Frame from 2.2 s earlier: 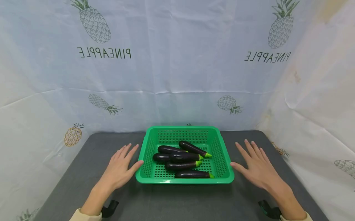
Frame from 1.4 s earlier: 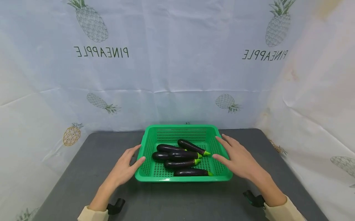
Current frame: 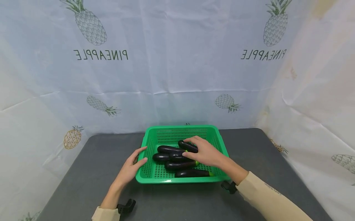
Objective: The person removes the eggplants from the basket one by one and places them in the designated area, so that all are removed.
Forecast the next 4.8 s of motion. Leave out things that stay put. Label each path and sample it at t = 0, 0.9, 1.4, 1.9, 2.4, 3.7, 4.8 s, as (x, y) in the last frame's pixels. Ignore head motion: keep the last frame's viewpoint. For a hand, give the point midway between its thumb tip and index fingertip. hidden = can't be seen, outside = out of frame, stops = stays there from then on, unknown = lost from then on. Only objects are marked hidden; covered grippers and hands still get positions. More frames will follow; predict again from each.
dark purple eggplant: (183, 158) (183, 158) (183, 158) (182, 156) (182, 153) (199, 139) (231, 136)
right hand: (183, 149) (178, 143) (175, 147) (174, 157) (173, 154) (193, 138) (226, 133)

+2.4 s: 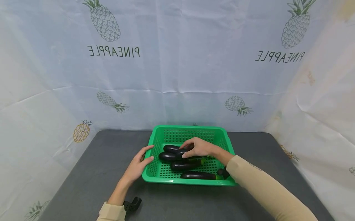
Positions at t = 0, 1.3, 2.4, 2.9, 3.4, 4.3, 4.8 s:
dark purple eggplant: (190, 154) (210, 141) (242, 140) (248, 143) (249, 151) (250, 157) (252, 160)
right hand: (181, 154) (202, 140) (236, 137) (244, 140) (243, 149) (241, 156) (243, 153)

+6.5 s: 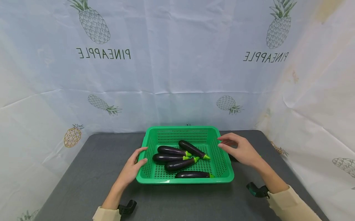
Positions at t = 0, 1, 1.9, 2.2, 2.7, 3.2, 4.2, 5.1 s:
dark purple eggplant: (194, 175) (194, 175) (194, 175) (194, 175) (193, 175) (194, 175) (197, 168) (207, 158)
right hand: (220, 144) (197, 158) (185, 170) (185, 171) (183, 176) (184, 177) (189, 167) (200, 156)

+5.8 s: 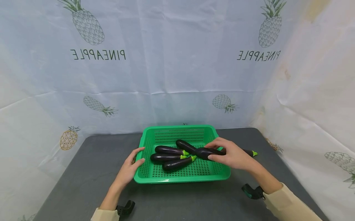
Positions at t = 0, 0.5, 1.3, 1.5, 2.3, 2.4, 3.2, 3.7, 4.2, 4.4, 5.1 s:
dark purple eggplant: (214, 155) (220, 154) (234, 151) (237, 151) (242, 156) (242, 157) (244, 161) stops
right hand: (208, 154) (215, 155) (231, 152) (234, 151) (239, 157) (239, 157) (237, 162) (235, 163) (234, 158) (234, 155) (224, 147)

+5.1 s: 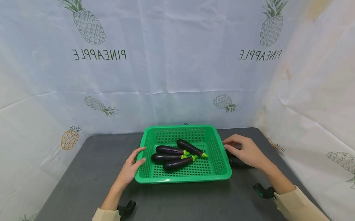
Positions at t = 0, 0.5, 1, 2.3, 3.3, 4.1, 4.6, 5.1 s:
dark purple eggplant: (180, 163) (180, 163) (180, 163) (180, 163) (180, 164) (180, 164) (184, 161) (189, 155)
right hand: (225, 147) (213, 146) (200, 148) (177, 160) (176, 167) (176, 166) (181, 162) (187, 156)

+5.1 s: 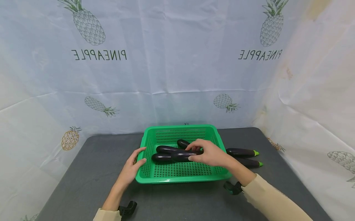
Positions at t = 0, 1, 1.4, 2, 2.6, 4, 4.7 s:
dark purple eggplant: (189, 155) (212, 151) (223, 152) (239, 153) (247, 156) (248, 171) (248, 171)
right hand: (188, 157) (212, 152) (223, 154) (239, 154) (250, 157) (245, 172) (249, 162)

